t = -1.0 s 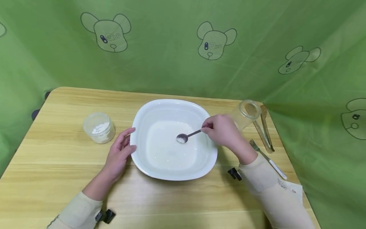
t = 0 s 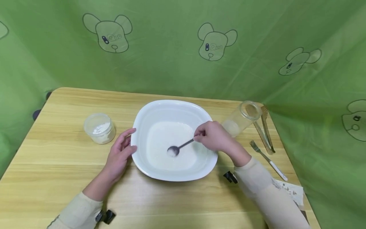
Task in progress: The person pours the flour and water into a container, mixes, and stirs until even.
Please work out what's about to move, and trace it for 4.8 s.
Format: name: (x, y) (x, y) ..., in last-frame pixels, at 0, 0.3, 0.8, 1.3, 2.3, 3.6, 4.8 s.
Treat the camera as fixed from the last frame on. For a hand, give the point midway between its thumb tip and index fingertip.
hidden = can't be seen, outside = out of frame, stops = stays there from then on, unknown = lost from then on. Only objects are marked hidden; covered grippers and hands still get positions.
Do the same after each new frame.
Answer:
long-handled metal spoon: (185, 144) (192, 134) (176, 143) (175, 152) (190, 147) (246, 157) (238, 175)
right hand: (205, 135) (209, 132) (196, 137) (194, 142) (208, 140) (266, 166) (259, 182)

